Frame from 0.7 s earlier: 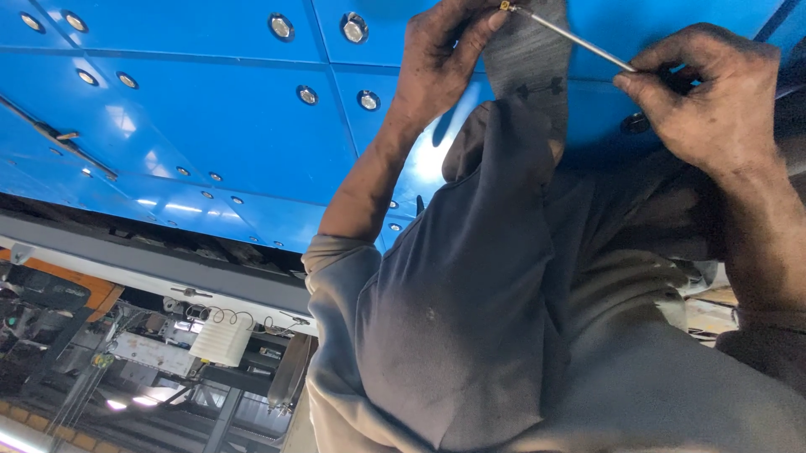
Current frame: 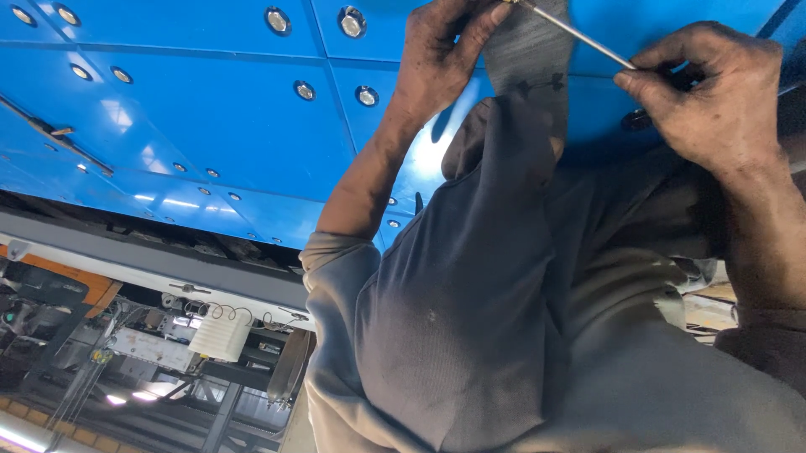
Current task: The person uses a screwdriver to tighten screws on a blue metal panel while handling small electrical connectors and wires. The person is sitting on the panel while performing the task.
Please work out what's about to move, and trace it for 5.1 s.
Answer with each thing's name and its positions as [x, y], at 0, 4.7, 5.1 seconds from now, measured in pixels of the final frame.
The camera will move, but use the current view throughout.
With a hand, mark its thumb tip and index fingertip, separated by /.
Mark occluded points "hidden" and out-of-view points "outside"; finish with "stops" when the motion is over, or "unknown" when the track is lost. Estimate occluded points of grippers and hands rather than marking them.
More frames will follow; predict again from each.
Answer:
black-handled screwdriver: [631, 67] hidden [630, 107]
left hand: [498, 24]/[506, 3] [472, 36]/[480, 39] [475, 30]/[484, 28]

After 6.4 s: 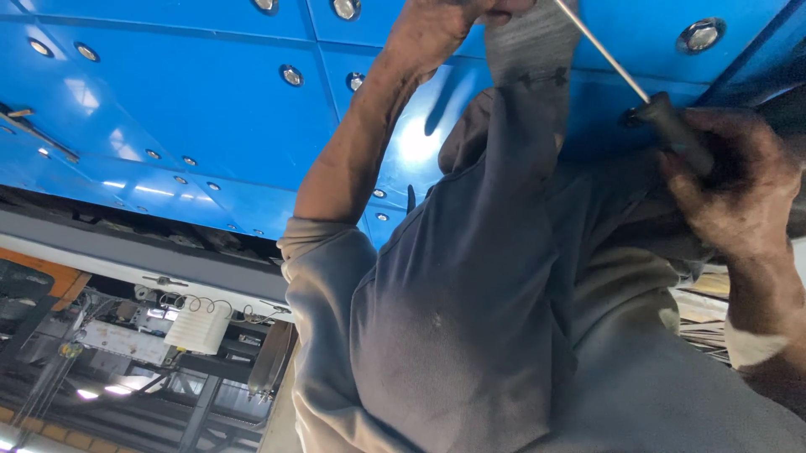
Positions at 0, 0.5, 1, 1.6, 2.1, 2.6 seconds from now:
black-handled screwdriver: [649, 102] [648, 102] [648, 101] [659, 98] [666, 97] [681, 77]
left hand: [498, 5]/[505, 15] [489, 3]/[490, 8] [488, 6]/[473, 30] [500, 16]/[519, 10] [509, 0]/[519, 7] [502, 9]/[501, 18]
right hand: [663, 158]/[696, 118] [664, 158]/[695, 120] [664, 157]/[694, 129] [712, 130]/[730, 112] [689, 171]/[739, 116] [754, 145]/[764, 129]

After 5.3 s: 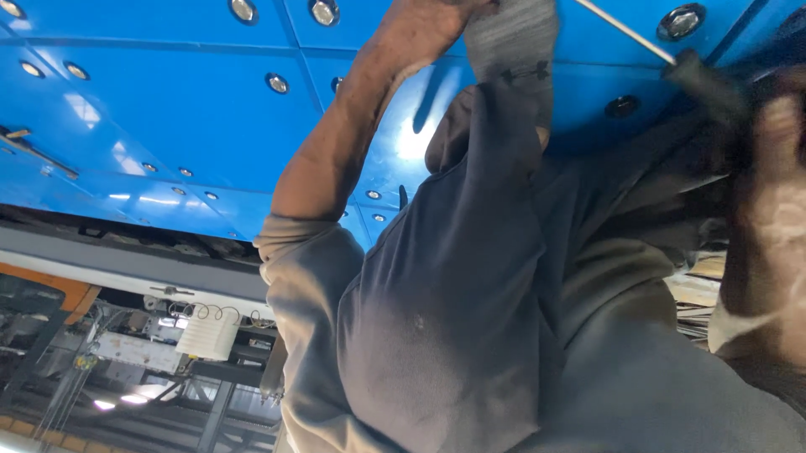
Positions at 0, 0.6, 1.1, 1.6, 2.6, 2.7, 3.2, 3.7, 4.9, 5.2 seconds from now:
black-handled screwdriver: [674, 62] [669, 58] [681, 57] [687, 54] [685, 66] [675, 70] [666, 100] [680, 101] [675, 81] [669, 95]
left hand: [469, 13]/outside [466, 15]/[488, 1] [466, 13]/outside [472, 13]/outside [469, 19]/[490, 1] [469, 17]/outside [490, 14]/[504, 9] [508, 15]/[516, 18] unknown
right hand: [741, 135]/[751, 112] [717, 131]/[763, 91] [736, 122]/[755, 103] [745, 134]/[767, 106] [715, 132]/[755, 96] [742, 122]/[751, 107] [704, 162]/[728, 146] [697, 161]/[735, 125] [698, 139]/[722, 112] [714, 114]/[689, 121]

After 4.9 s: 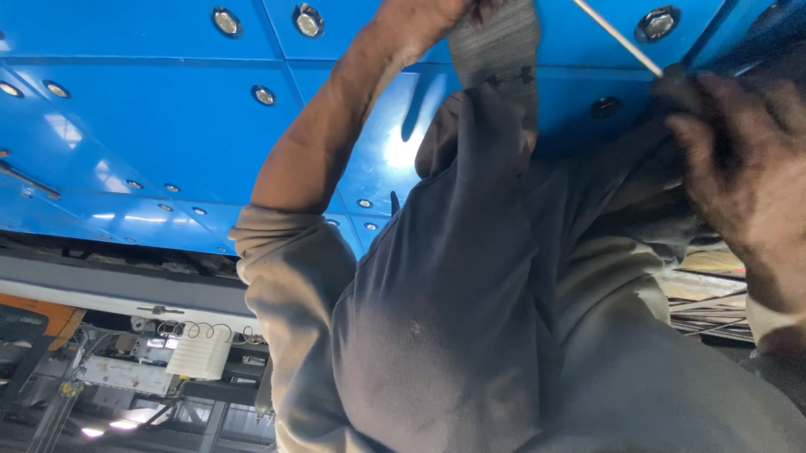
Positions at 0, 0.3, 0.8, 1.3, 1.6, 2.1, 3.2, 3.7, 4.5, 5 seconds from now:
black-handled screwdriver: [661, 74] [656, 89] [649, 99] [632, 110] [635, 98] [653, 93] [619, 97] [606, 119] [610, 113] [612, 107]
right hand: [687, 130]/[709, 102] [700, 105]/[677, 114] [681, 123]/[673, 126] [644, 142]/[664, 120] [661, 118]/[653, 115] [655, 152]/[679, 103] [627, 149]/[661, 109] [624, 150]/[631, 124] [628, 145]/[635, 114] [649, 144]/[640, 121]

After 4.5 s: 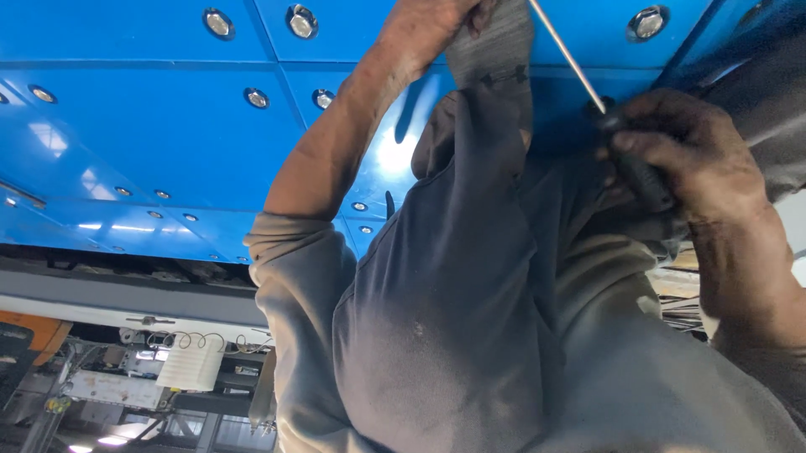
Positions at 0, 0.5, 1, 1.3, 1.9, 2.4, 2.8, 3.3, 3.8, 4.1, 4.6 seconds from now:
black-handled screwdriver: [603, 111] [604, 105] [606, 98] [600, 103] [602, 104] [611, 115] [625, 103] [622, 95] [641, 84] [629, 98] [624, 94]
left hand: outside/[484, 27] outside/[484, 20] outside/[483, 15] outside/[482, 20] outside outside outside outside/[502, 3] outside outside/[501, 11] outside
right hand: [622, 142]/[627, 111] [642, 140]/[633, 118] [628, 135]/[639, 123] [618, 133]/[621, 121] [599, 144]/[615, 115] [631, 184]/[644, 117] [640, 146]/[685, 103] [627, 147]/[659, 108] [664, 147]/[696, 115] [666, 141]/[696, 106] [625, 152]/[660, 116]

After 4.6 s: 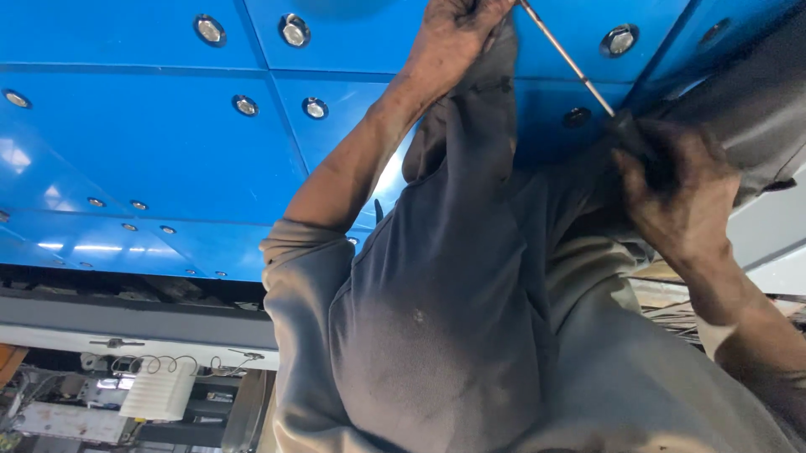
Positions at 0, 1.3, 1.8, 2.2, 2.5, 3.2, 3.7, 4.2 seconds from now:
black-handled screwdriver: [613, 116] [587, 121] [595, 124] [599, 116] [587, 110] [597, 108] [597, 100] [657, 25]
left hand: [503, 2]/[507, 23] [492, 0]/[506, 15] outside/[513, 10] [504, 9]/outside outside/[505, 10] outside/[499, 20] outside/[497, 9] outside
right hand: [614, 169]/[646, 137] [614, 136]/[600, 138] [623, 125]/[606, 127] [610, 116]/[598, 121] [618, 106]/[585, 130] [610, 96]/[581, 111] [613, 92]/[592, 100] [633, 51]/[648, 32]

